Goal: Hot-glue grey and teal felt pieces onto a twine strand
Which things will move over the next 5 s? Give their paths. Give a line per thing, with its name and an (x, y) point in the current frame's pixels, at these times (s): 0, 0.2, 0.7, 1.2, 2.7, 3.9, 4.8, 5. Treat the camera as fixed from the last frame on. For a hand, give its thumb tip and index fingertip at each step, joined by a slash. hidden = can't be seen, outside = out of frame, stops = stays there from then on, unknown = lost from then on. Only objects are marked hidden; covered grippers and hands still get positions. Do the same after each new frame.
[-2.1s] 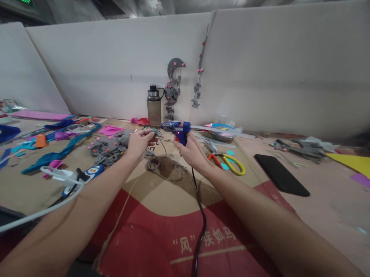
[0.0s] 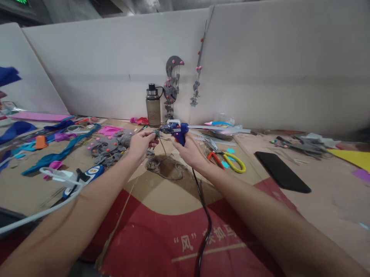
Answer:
blue hot glue gun: (178, 132) (185, 132) (184, 142) hidden hidden hidden hidden hidden
grey and teal felt piece on twine: (157, 133) (156, 134) (164, 135) (169, 138) (170, 142) (171, 146) (171, 139) (171, 137)
left hand: (157, 134)/(155, 134) (156, 134)/(153, 134) (165, 137)/(161, 137) (169, 138)/(166, 138) (171, 143)/(169, 144) (173, 145)/(170, 144) (172, 141)/(169, 140) (172, 140)/(168, 140)
right hand: (174, 141)/(175, 137) (178, 142)/(180, 139) (180, 140)/(184, 138) (172, 141)/(174, 140) (172, 142)/(173, 144) (173, 145)/(170, 143) (174, 140)/(175, 145) (175, 139)/(176, 145)

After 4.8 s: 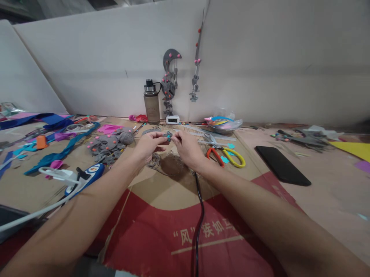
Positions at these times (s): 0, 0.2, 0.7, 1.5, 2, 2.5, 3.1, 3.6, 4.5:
left hand: (170, 138)/(167, 137) (170, 137)/(166, 137) (173, 139)/(166, 139) (174, 139)/(175, 138) (176, 140)/(175, 140) (170, 139)/(171, 141) (174, 139)/(172, 138) (170, 137)/(167, 140) (170, 138)/(167, 137)

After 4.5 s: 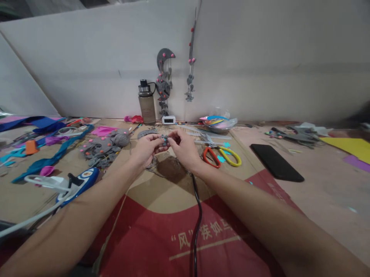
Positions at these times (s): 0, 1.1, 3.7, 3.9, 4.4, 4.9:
scissors with red and yellow handles: (216, 152) (216, 152) hidden (180, 134) (179, 142) (180, 140)
grey and teal felt piece on twine: (165, 140) (170, 141) (152, 135) (151, 134) (148, 131) (149, 132)
left hand: (166, 140)/(163, 138) (170, 138)/(171, 140) (155, 132)/(151, 137) (155, 132)/(151, 136) (151, 130)/(149, 135) (153, 134)/(150, 136)

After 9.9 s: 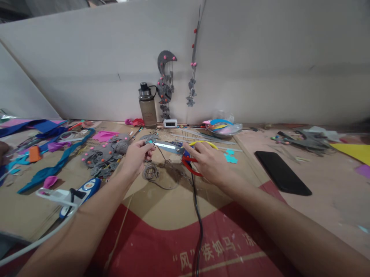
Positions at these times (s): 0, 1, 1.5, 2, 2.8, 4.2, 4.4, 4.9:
blue hot glue gun: (186, 153) (186, 153) (186, 153) (186, 153) (186, 153) (187, 142) (186, 138) (184, 131)
scissors with red and yellow handles: (184, 152) (184, 151) (184, 152) (183, 154) (169, 201) (167, 206) stops
grey and teal felt piece on twine: (150, 142) (151, 142) (151, 142) (150, 142) (141, 135) (152, 141) (151, 140) (149, 140)
left hand: (155, 144)/(153, 147) (156, 145)/(153, 147) (156, 144)/(152, 147) (154, 144)/(150, 147) (148, 139)/(144, 140) (153, 141)/(151, 141) (151, 140)/(150, 141) (149, 140)/(146, 141)
right hand: (197, 156)/(185, 145) (196, 157)/(185, 146) (196, 158)/(185, 147) (195, 160)/(184, 146) (184, 214)/(176, 205) (187, 151)/(189, 150) (187, 147)/(189, 143) (183, 143)/(189, 135)

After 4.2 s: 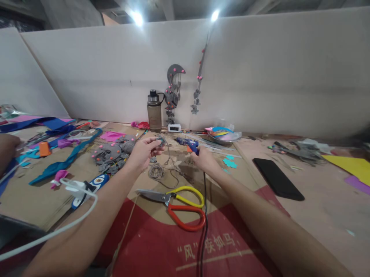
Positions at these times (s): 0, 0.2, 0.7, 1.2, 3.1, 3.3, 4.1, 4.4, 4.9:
blue hot glue gun: (191, 145) (192, 141) (192, 134) (183, 141) (181, 143) (182, 145) (186, 151) (199, 154) (199, 154)
left hand: (162, 141)/(160, 141) (160, 140)/(159, 141) (158, 140)/(155, 141) (158, 140)/(156, 141) (162, 140)/(159, 141) (159, 139)/(156, 140) (162, 140)/(160, 142) (168, 143)/(165, 144) (168, 146)/(165, 145)
right hand: (191, 154)/(193, 153) (192, 149)/(193, 146) (190, 145)/(195, 137) (181, 151)/(182, 139) (181, 154)/(181, 142) unknown

